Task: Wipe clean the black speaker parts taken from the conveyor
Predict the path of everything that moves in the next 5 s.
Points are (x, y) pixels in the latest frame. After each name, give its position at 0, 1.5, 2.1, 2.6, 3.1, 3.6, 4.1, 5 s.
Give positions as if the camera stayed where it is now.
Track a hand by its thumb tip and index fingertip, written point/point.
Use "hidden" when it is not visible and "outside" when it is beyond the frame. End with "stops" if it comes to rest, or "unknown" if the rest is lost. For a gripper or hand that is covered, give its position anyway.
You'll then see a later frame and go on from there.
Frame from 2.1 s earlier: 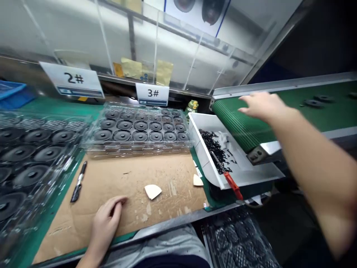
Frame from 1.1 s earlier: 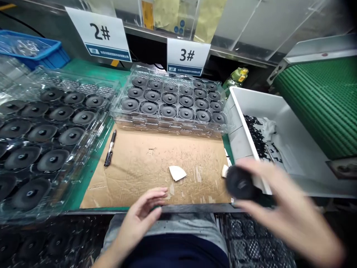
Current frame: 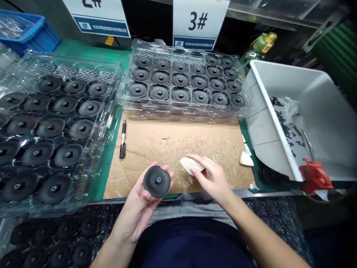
black round speaker part: (157, 181) hidden (198, 185) (185, 187) (193, 205) (200, 204) (187, 198) (185, 193)
white wedge-shaped sponge: (190, 165) (191, 202) (213, 166) (184, 213) (211, 168) (217, 178) (201, 170) (180, 178)
right hand: (193, 170)/(185, 159) (220, 199)/(199, 191) (216, 175)/(210, 161) (209, 215)/(190, 199) (223, 176)/(212, 163) (237, 195)/(229, 178) (212, 177)/(201, 167) (209, 185)/(198, 171)

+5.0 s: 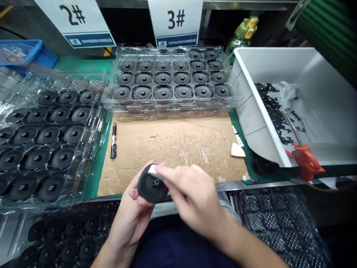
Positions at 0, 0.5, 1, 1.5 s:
black round speaker part: (153, 184) (149, 184) (139, 189) (143, 201)
white wedge-shaped sponge: (154, 171) (185, 171) (177, 224) (187, 190)
left hand: (146, 191)/(149, 166) (138, 194)/(147, 165) (124, 206)/(138, 169) (117, 226)/(140, 173)
right hand: (179, 175)/(165, 162) (187, 176)/(180, 163) (184, 220)/(171, 209) (190, 188)/(184, 177)

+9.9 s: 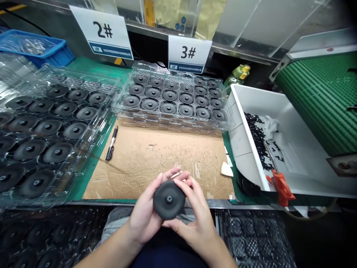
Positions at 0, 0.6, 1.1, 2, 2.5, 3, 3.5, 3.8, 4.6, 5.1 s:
black round speaker part: (169, 199) (179, 192) (172, 194) (167, 196) (167, 197) (167, 200) (164, 206) (159, 209) (160, 209) (163, 205)
left hand: (164, 174)/(178, 169) (165, 182)/(176, 179) (163, 185)/(173, 180) (162, 182)/(170, 181) (162, 185)/(170, 183) (162, 189)/(170, 186) (159, 192)/(170, 191) (150, 197)/(169, 194) (153, 191)/(170, 193) (158, 200)/(165, 193)
right hand: (165, 223)/(177, 182) (172, 216)/(186, 177) (167, 217)/(179, 178) (163, 219)/(172, 178) (162, 219)/(171, 181) (161, 222)/(170, 184) (159, 233)/(166, 187) (157, 244)/(159, 190) (159, 237)/(161, 188) (162, 233)/(163, 187)

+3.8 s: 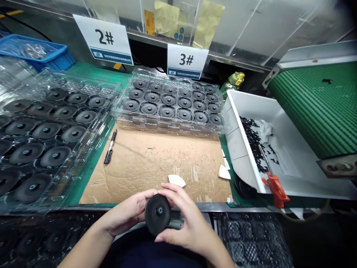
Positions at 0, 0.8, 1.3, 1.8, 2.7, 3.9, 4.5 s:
black round speaker part: (158, 214) (159, 214) (162, 210) (164, 215) (162, 221) (167, 231) outside
left hand: (149, 202)/(167, 198) (152, 195)/(169, 197) (156, 204)/(164, 197) (153, 215)/(165, 197) (154, 231)/(166, 209) (164, 232)/(168, 208) outside/(142, 245)
right hand: (155, 249)/(158, 194) (158, 242)/(160, 192) (161, 238)/(162, 191) (165, 247)/(161, 194) (167, 248)/(159, 198) outside/(170, 211) outside/(169, 234)

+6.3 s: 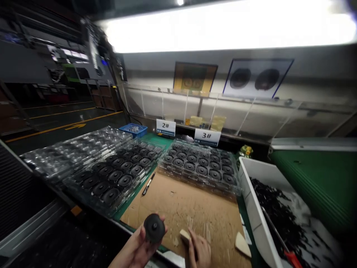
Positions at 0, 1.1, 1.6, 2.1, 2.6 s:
black round speaker part: (154, 227) (164, 211) (167, 212) (185, 225) (193, 223)
white wedge-shaped sponge: (185, 236) (165, 207) (173, 191) (186, 205) (200, 235)
left hand: (140, 226)/(153, 217) (165, 210)/(169, 204) (169, 212)/(173, 204) (180, 214)/(189, 213) (186, 212)/(195, 214)
right hand: (190, 243)/(186, 230) (168, 212)/(163, 205) (175, 207)/(170, 198) (196, 214)/(188, 207) (201, 244)/(202, 229)

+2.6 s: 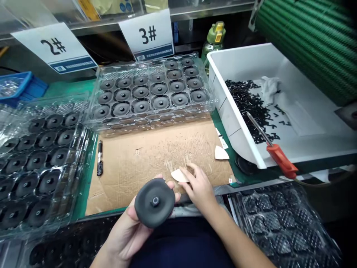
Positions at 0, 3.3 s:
black round speaker part: (155, 202) (135, 206)
white wedge-shaped sponge: (180, 175) (155, 170)
left hand: (132, 205)/(158, 179) (122, 213)/(137, 183)
right hand: (183, 180)/(180, 167) (162, 178)/(146, 173)

